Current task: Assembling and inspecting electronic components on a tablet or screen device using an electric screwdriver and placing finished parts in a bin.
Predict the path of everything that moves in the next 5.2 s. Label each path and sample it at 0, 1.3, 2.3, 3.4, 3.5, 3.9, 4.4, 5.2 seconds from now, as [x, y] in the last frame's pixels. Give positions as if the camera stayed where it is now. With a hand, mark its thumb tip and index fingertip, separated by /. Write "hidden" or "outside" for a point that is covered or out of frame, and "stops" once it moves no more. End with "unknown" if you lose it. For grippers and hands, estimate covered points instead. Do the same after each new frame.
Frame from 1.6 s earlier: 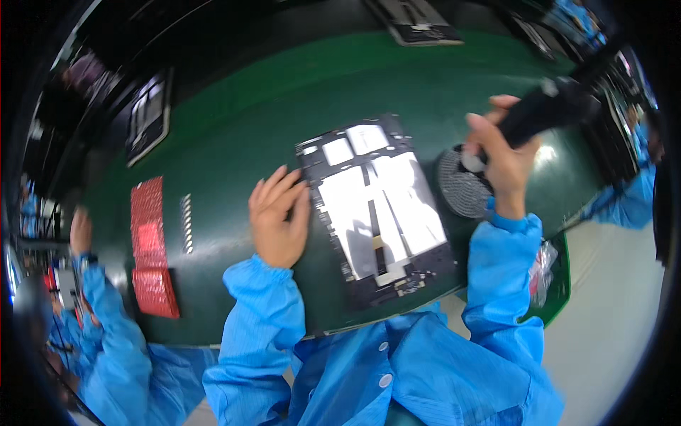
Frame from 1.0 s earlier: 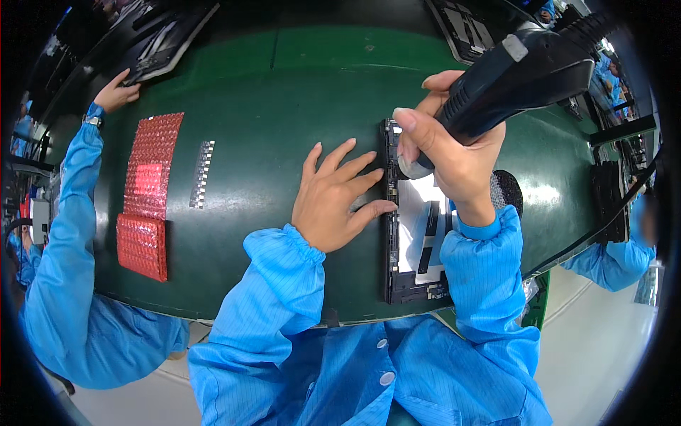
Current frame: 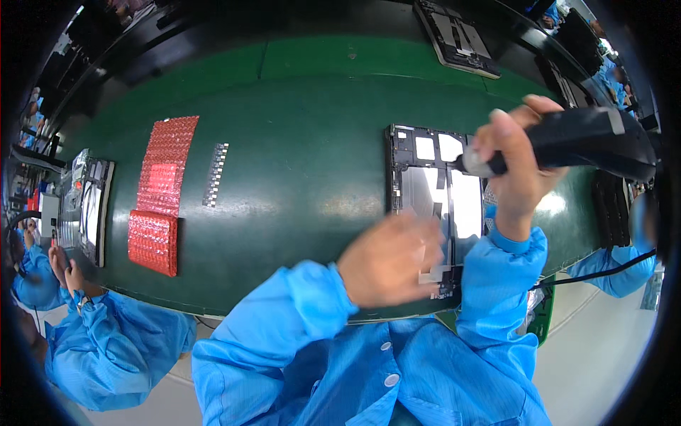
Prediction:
black electric screwdriver: [564, 141] [514, 167] [509, 159] [520, 161] [522, 160] [519, 158] [501, 160] [472, 155]
open tablet chassis: [434, 208] [260, 33] stops
open tablet chassis: [458, 39] [458, 39] [458, 39] [458, 39] [458, 39] [458, 39] [458, 39] [390, 32]
strip of small metal clips: [215, 175] [215, 175] [300, 193] [303, 176] [311, 174] stops
left hand: [422, 282]/[431, 249] [307, 217]/[301, 186] [268, 187]/[272, 166] [264, 206]/[266, 198] [280, 206]/[283, 193] [351, 204]/[344, 195] [349, 129]/[356, 123] [372, 43]/[378, 28]
right hand: [496, 119]/[522, 95] [458, 172]/[476, 152] [457, 177]/[474, 169] [461, 174]/[477, 153] [463, 172]/[478, 151] [462, 172]/[478, 152] [455, 175]/[469, 157] [456, 180]/[469, 157]

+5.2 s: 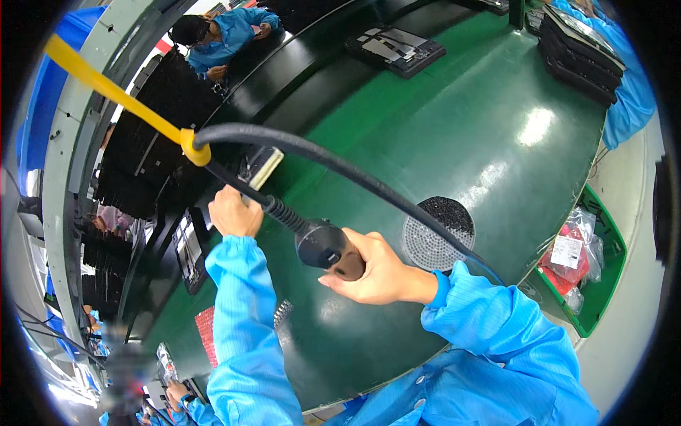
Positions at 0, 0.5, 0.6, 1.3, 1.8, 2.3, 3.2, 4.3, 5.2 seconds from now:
black electric screwdriver: [328, 249] [469, 134] [457, 138] [430, 143] [431, 180] [280, 251] [272, 237] [267, 260] [429, 142]
open tablet chassis: [259, 168] [349, 279] [361, 286] [358, 292] [330, 312] [327, 317] [323, 316] [318, 318] [343, 294]
left hand: [249, 198]/[241, 186] [368, 344]/[362, 326] [391, 357]/[380, 341] [354, 335]/[353, 330] [320, 307]/[317, 302] [324, 288]/[325, 286] [325, 285]/[321, 283] [323, 284]/[322, 284] [316, 293]/[312, 294]
right hand: [326, 281]/[325, 255] [405, 182]/[418, 153] [399, 184]/[413, 157] [381, 193]/[394, 168] [370, 217]/[381, 172] [266, 296]/[259, 265] [266, 279]/[258, 252] [265, 299]/[251, 279] [381, 187]/[391, 158]

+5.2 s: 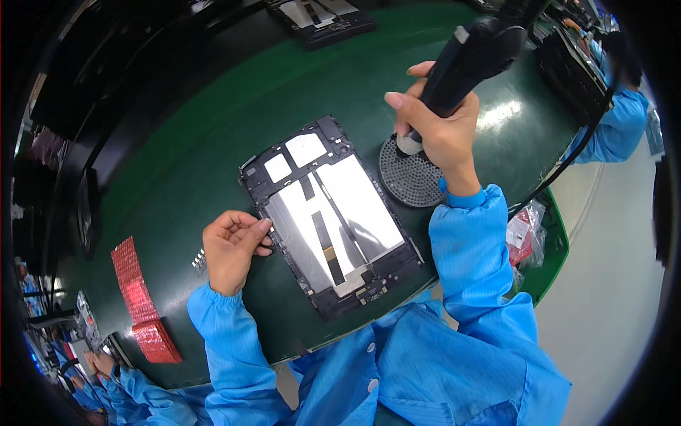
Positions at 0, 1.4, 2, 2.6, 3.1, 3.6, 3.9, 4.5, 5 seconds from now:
black electric screwdriver: [463, 69] [222, 108] [207, 132] [430, 108] [348, 150] [290, 183] [290, 164] [421, 91] [413, 112]
open tablet chassis: [328, 216] [273, 253] [273, 269] [236, 211] [130, 138] stops
open tablet chassis: [319, 16] [319, 16] [319, 16] [319, 16] [319, 16] [257, 27] [261, 70] [296, 215] [296, 215]
strip of small metal clips: [200, 260] [200, 260] [193, 263] [189, 280] [189, 280] [189, 280] [189, 280] [189, 280] [204, 276]
left hand: [266, 221]/[259, 222] [267, 209]/[271, 206] [217, 274]/[207, 263] [308, 267]/[302, 247] [201, 138]/[195, 114] [227, 83]/[231, 50] [226, 139]/[227, 101] [267, 300]/[245, 275] [197, 293]/[188, 292]
right hand: [394, 97]/[410, 72] [195, 196]/[197, 165] [187, 203]/[183, 163] [340, 166]/[351, 108] [310, 200]/[315, 161] [301, 205]/[303, 168] [299, 193]/[304, 160] [358, 135]/[369, 100] [349, 156]/[360, 127]

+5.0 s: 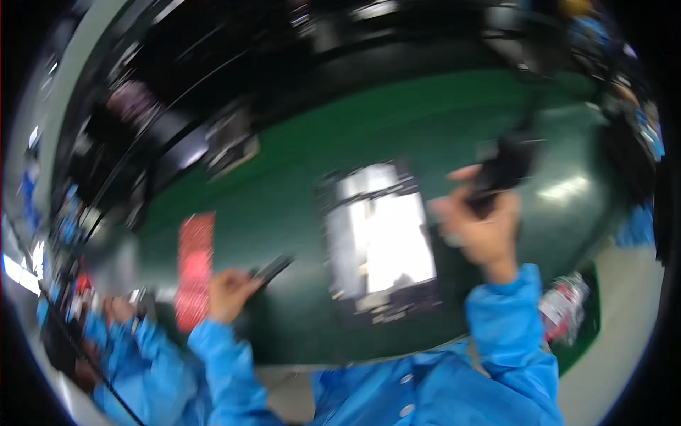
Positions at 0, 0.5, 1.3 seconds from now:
black electric screwdriver: [498, 176] [453, 175] [455, 171]
strip of small metal clips: [271, 271] [279, 267] [288, 269]
left hand: [258, 283]/[248, 280] [261, 278]/[255, 277] [349, 257]/[342, 263]
right hand: [442, 201]/[455, 179] [430, 203]/[446, 183] [425, 203]/[444, 183]

